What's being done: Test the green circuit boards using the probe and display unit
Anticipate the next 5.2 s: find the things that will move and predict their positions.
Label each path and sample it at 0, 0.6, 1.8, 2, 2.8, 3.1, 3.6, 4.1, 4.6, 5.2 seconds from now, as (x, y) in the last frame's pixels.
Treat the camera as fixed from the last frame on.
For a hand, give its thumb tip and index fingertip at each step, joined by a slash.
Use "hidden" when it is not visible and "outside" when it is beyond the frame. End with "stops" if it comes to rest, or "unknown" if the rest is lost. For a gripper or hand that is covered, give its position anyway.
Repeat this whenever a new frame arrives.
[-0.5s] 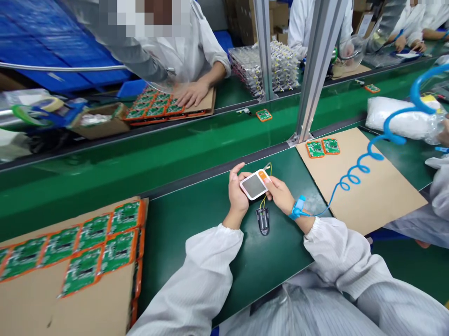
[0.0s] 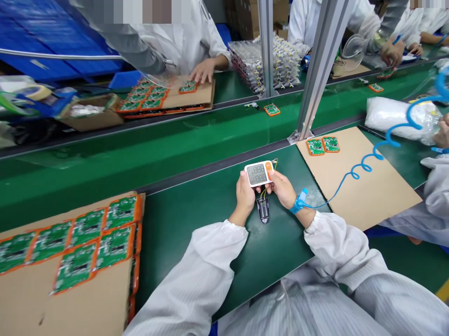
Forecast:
black battery holder with yellow probe wires: (263, 207) (264, 208) (263, 211) (263, 211) (264, 211) (263, 211) (263, 212) (263, 213) (263, 215) (259, 222)
right hand: (270, 171)/(263, 177) (269, 172)/(266, 180) (268, 172)/(266, 181) (268, 172)/(265, 180) (265, 177)/(263, 180) (264, 178)/(264, 181) (271, 169)/(270, 184) (271, 170)/(270, 184) (274, 168)/(274, 184) (277, 171)/(273, 171)

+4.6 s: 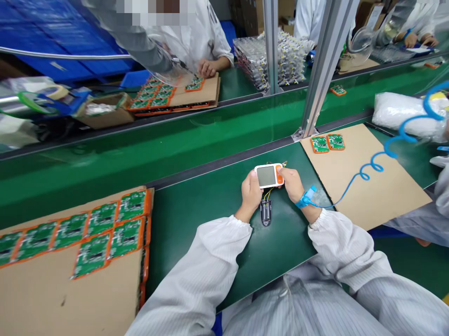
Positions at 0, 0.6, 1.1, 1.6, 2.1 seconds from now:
orange and white display unit with green circuit board: (269, 175) (268, 175) (274, 170) (174, 130) outside
left hand: (252, 171)/(262, 177) (250, 168)/(261, 177) (260, 164)/(264, 175) (161, 137)/(177, 130) outside/(14, 274)
right hand: (277, 165)/(277, 181) (280, 169)/(276, 168) (280, 174)/(281, 169) (273, 172)/(277, 170) (269, 176)/(273, 173)

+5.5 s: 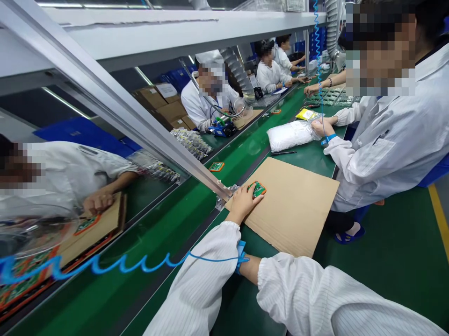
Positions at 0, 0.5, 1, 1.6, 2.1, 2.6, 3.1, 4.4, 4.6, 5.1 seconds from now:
orange and white display unit with green circuit board: hidden (194, 232) (144, 319) hidden hidden hidden hidden hidden hidden hidden
orange and white display unit with green circuit board: (258, 190) (187, 209) (109, 299) hidden hidden hidden hidden hidden hidden hidden
black battery holder with yellow probe wires: hidden outside outside (219, 326) (227, 312) (227, 310) (227, 308) (224, 313) (225, 312) (228, 311)
left hand: (261, 195)/(255, 184) (170, 210)/(196, 200) (108, 302)/(143, 266) unknown

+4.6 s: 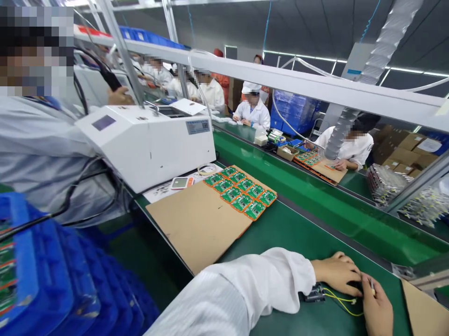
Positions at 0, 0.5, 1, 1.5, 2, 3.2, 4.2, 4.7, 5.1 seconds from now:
orange and white display unit with small sticker: (182, 183) (182, 183) (182, 183) (182, 183) (182, 183) hidden hidden (185, 182) (227, 191)
left hand: (363, 299)/(364, 283) (356, 283)/(359, 279) (353, 276)/(365, 272) (353, 276)/(365, 273) (351, 277)/(364, 277) (343, 271)/(359, 272) (273, 177)/(280, 167) (191, 172)/(179, 179) unknown
right hand: (364, 278)/(362, 277) (361, 278)/(360, 278) (353, 278)/(354, 276) (352, 275)/(349, 272) (352, 274)/(348, 272) (348, 275)/(344, 268) (354, 278)/(352, 271) unknown

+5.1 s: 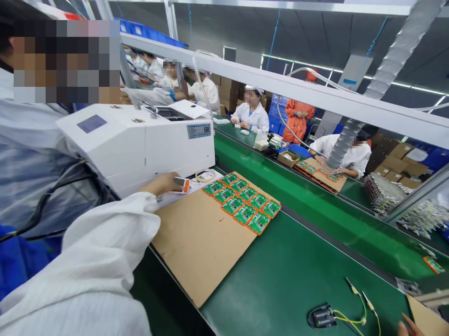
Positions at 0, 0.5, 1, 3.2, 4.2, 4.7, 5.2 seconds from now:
orange and white display unit with small sticker: (232, 204) (354, 237) (413, 288) (399, 278) (401, 281) (391, 275) (390, 269)

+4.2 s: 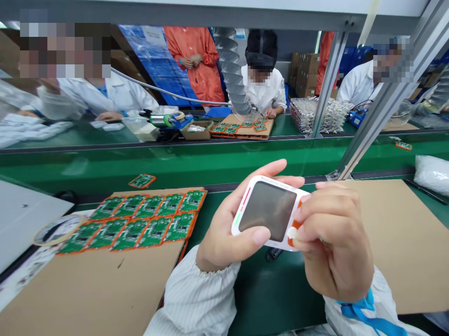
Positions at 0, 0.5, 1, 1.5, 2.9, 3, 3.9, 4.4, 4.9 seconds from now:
orange and white display unit with small sticker: (271, 213) (270, 208) (264, 204) (265, 204) (261, 209) (261, 208) (277, 188) (283, 191) (287, 194)
left hand: (276, 232)/(282, 162) (275, 212)/(281, 165) (241, 171)/(273, 178) (246, 171)/(273, 176) (223, 169)/(275, 183) (228, 168)/(276, 182) (239, 175)/(271, 163) (245, 187)/(273, 171) (255, 193)/(277, 173)
right hand: (301, 229)/(294, 246) (294, 214)/(287, 218) (287, 214)/(281, 217) (283, 211)/(280, 216) (282, 212)/(276, 217) (283, 211)/(277, 216) (289, 200)/(286, 202) (285, 204)/(281, 206) (281, 203)/(279, 206)

